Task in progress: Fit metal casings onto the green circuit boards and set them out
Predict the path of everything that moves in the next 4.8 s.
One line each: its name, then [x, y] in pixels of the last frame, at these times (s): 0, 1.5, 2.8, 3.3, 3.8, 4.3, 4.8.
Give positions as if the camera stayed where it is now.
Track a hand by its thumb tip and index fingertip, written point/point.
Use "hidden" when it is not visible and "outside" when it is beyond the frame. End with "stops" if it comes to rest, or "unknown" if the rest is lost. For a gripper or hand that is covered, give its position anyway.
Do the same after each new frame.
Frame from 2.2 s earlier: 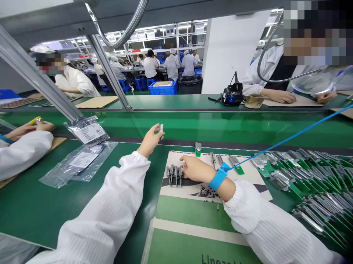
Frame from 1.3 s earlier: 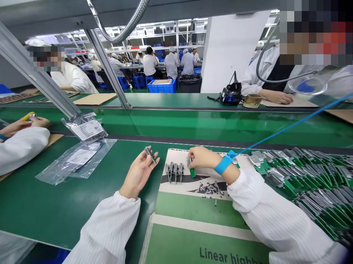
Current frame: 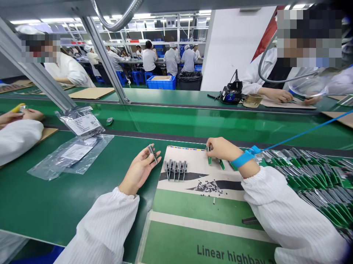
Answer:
green circuit board with metal casing and pink strip: [153, 154] [154, 153] [149, 152] [161, 142] [167, 142] [162, 141] [163, 142]
green circuit board with metal casing: [209, 155] [188, 171] stops
green circuit board with metal casing: [221, 164] [219, 161] [165, 153] [166, 153] [171, 153] stops
green circuit board with metal casing: [233, 166] [233, 166] hidden [178, 152] [175, 152] [175, 149] [176, 149]
left hand: [154, 153]/[153, 146] [156, 154]/[155, 146] [149, 146]/[152, 145] [165, 142]/[164, 142] [172, 145]/[171, 144] stops
right hand: [203, 151]/[204, 148] [213, 150]/[214, 147] unknown

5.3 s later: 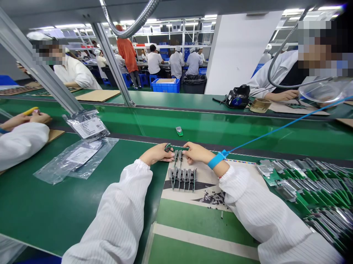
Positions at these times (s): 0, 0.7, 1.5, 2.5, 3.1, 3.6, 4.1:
green circuit board with metal casing and pink strip: [168, 147] [168, 148] [165, 144] [198, 174] [199, 185] [208, 198] [215, 214]
green circuit board with metal casing: [179, 131] [179, 131] [198, 132] [226, 194] [223, 200] [234, 212] [242, 222]
left hand: [174, 150]/[176, 150] [175, 151]/[176, 150] [173, 145]/[174, 146] [220, 181]/[206, 172] [215, 192]/[205, 183] [223, 205]/[216, 197] [231, 223]/[225, 214]
right hand: [180, 153]/[181, 152] [180, 154]/[181, 153] [194, 133]/[197, 130] [221, 211]/[221, 213] [237, 205]/[229, 209] [246, 214]/[241, 216] [256, 218]/[256, 219]

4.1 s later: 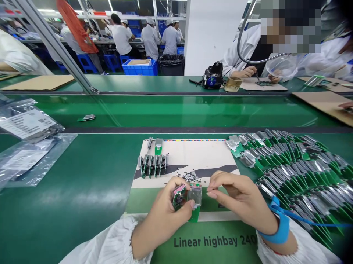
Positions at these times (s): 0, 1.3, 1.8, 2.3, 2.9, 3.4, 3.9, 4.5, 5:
green circuit board with metal casing and pink strip: [179, 196] [189, 220] [192, 225] [193, 226] [193, 228] [198, 234] [190, 224] [151, 187] [127, 166]
green circuit board with metal casing: [194, 200] [201, 202] [201, 203] [201, 203] [201, 201] [201, 203] [198, 197] [188, 159] [166, 145]
left hand: [193, 201]/[188, 194] [199, 217]/[201, 215] [195, 220]/[203, 219] [195, 221]/[204, 220] [194, 218]/[203, 218] [195, 219]/[205, 225] [186, 210]/[200, 214] [168, 184]/[163, 179] [139, 158]/[134, 154]
right hand: [211, 192]/[210, 194] [214, 202]/[203, 199] [214, 201]/[217, 207] [213, 198]/[223, 201] [214, 202]/[218, 195] [211, 203]/[214, 200] [203, 199]/[197, 193] [187, 151]/[189, 147] [160, 136]/[164, 134]

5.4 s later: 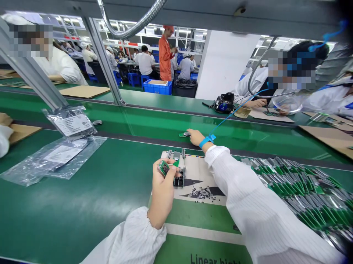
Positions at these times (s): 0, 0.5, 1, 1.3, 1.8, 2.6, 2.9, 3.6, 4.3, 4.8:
green circuit board with metal casing and pink strip: [164, 169] [171, 172] [174, 173] [181, 192] [176, 168] [187, 190] [192, 200] [199, 216] [200, 219] [200, 221]
green circuit board with metal casing: [185, 134] [192, 135] [197, 142] hidden hidden [236, 195] [228, 192] [219, 201] [218, 203] [219, 204]
left hand: [174, 164]/[169, 162] [182, 167]/[177, 167] [185, 167]/[181, 168] [189, 165]/[196, 180] [187, 173]/[184, 170] [206, 192]/[194, 187] [212, 203]/[201, 200] [220, 222]/[212, 214] [223, 225]/[215, 215] [221, 226]/[213, 219]
right hand: [186, 137]/[187, 133] [190, 138]/[190, 133] [198, 146]/[194, 142] [217, 194]/[196, 200] [188, 178]/[191, 178] [217, 184]/[212, 184] [224, 190]/[223, 191] [228, 206]/[222, 204] [227, 208]/[222, 208] [230, 208]/[225, 207]

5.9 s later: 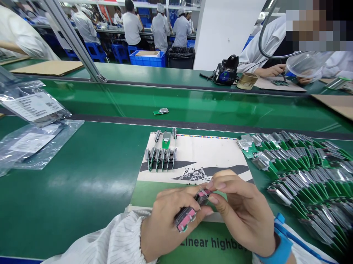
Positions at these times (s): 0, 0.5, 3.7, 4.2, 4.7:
green circuit board with metal casing and pink strip: [185, 218] [188, 221] [117, 122] [110, 114] [109, 108]
green circuit board with metal casing: [202, 196] [203, 191] hidden [180, 143] [180, 143]
green circuit board with metal casing: [162, 111] [162, 111] [132, 119] [127, 116] [149, 118]
left hand: [209, 212]/[202, 216] [200, 208]/[206, 214] [112, 111]/[117, 110] [113, 105]/[118, 105] [138, 110]/[122, 107]

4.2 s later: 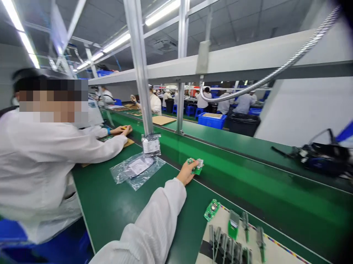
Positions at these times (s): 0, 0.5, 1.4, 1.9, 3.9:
green circuit board with metal casing and pink strip: [191, 163] [226, 186] outside outside [191, 179]
green circuit board with metal casing: [199, 166] [248, 202] outside outside hidden
left hand: [196, 158]/[198, 157] [252, 200]/[235, 188] outside outside [198, 176]/[198, 176]

